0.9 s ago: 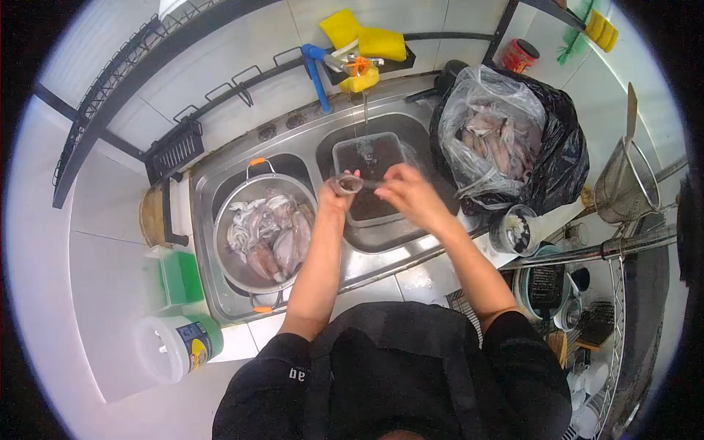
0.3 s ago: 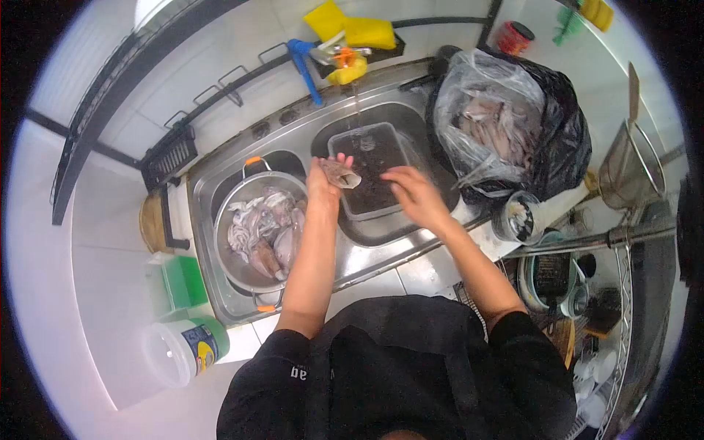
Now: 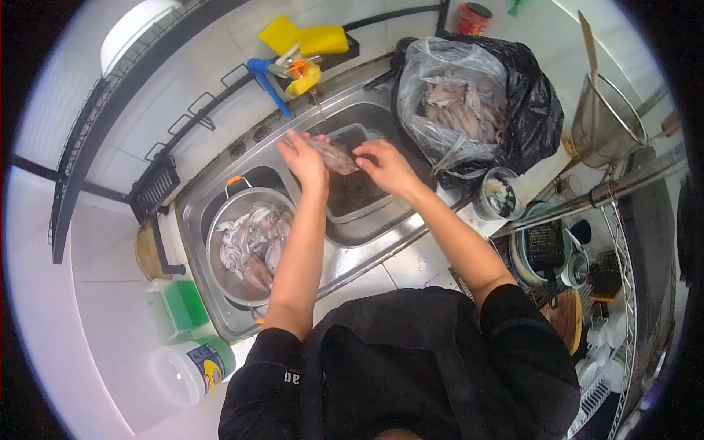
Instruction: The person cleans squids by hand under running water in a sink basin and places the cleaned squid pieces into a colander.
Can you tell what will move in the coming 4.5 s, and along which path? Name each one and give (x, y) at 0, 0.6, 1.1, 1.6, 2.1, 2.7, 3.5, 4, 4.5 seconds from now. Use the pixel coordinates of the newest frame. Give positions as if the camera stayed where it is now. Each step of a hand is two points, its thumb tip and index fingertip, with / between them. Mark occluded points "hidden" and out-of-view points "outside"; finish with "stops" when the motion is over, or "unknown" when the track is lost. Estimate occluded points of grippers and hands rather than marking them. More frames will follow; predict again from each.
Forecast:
pinkish squid body: (329, 154) (361, 143) (339, 152) (355, 183) (343, 170) (313, 177) hidden hidden hidden
left hand: (290, 136)/(299, 135) (308, 121)/(322, 120) (295, 137)/(309, 137) (337, 187)/(339, 187) (334, 170)/(340, 171) (312, 177)/(309, 175) (322, 193)/(313, 187) (313, 210)/(307, 205) (322, 194)/(308, 175)
right hand: (361, 159)/(358, 151) (383, 170)/(365, 149) (338, 178)/(334, 165) (351, 175)/(351, 179) (333, 172)/(338, 173) (353, 179)/(362, 178) (390, 165)/(388, 151) (386, 157)/(384, 148) (378, 155)/(380, 148)

